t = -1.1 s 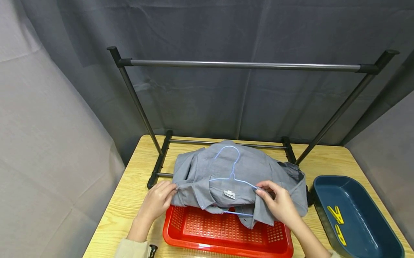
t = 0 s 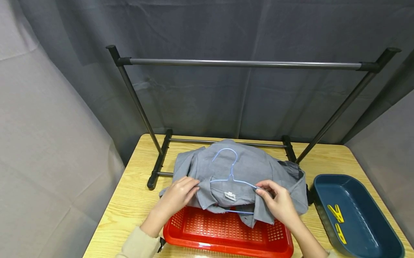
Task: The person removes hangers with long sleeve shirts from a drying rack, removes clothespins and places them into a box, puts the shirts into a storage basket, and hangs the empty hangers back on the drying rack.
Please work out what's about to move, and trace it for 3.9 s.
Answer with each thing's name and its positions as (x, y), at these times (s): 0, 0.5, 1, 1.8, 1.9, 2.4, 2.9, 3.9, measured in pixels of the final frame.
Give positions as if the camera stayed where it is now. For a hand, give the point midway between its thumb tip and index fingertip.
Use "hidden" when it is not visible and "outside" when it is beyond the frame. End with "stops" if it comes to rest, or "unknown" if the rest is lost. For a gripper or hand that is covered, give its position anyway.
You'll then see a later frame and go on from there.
light blue wire hanger: (232, 181) (233, 181) (232, 181) (221, 178) (220, 178) (216, 176) (215, 176) (211, 173)
left hand: (206, 184) (209, 183) (217, 181) (211, 177) (210, 177) (207, 177) (205, 178) (201, 174)
right hand: (261, 187) (261, 187) (260, 187) (268, 186) (272, 186) (278, 185) (283, 182) (280, 186)

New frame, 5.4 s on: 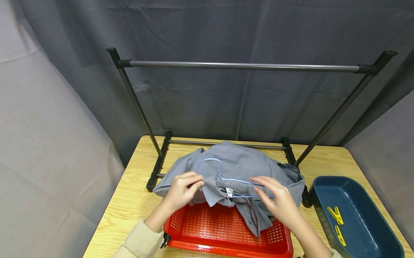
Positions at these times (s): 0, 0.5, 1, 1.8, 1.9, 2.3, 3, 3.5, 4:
light blue wire hanger: (221, 181) (227, 184) (250, 181) (285, 181) (288, 182) (298, 178) (296, 176) (297, 176) hidden
left hand: (211, 181) (213, 184) (208, 182) (203, 179) (203, 180) (205, 191) (204, 207) (191, 172) unknown
right hand: (257, 183) (261, 187) (286, 184) (325, 185) (328, 186) (337, 184) stops

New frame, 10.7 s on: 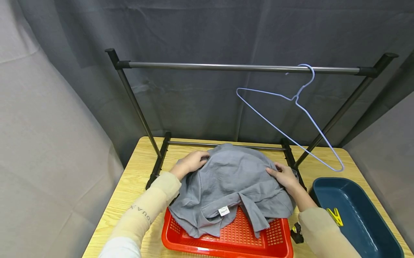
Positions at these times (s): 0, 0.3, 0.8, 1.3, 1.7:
left hand: (216, 158) (215, 159) (217, 164) (221, 184) (219, 183)
right hand: (272, 164) (272, 162) (253, 171) (234, 197) (235, 195)

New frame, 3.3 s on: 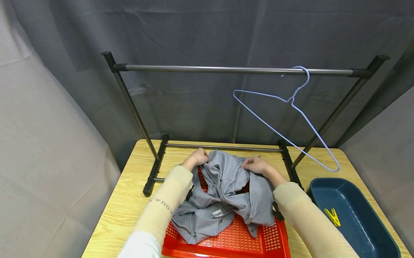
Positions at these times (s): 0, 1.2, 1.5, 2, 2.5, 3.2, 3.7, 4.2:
grey long sleeve shirt: (224, 195) (220, 198) (218, 200) (218, 201) (218, 201) (219, 201) (222, 207) (222, 208)
left hand: (212, 158) (215, 174) (214, 187) (205, 156) (193, 164) (207, 160) (216, 194) (216, 198)
right hand: (247, 166) (239, 183) (235, 195) (237, 193) (236, 182) (234, 185) (246, 171) (244, 164)

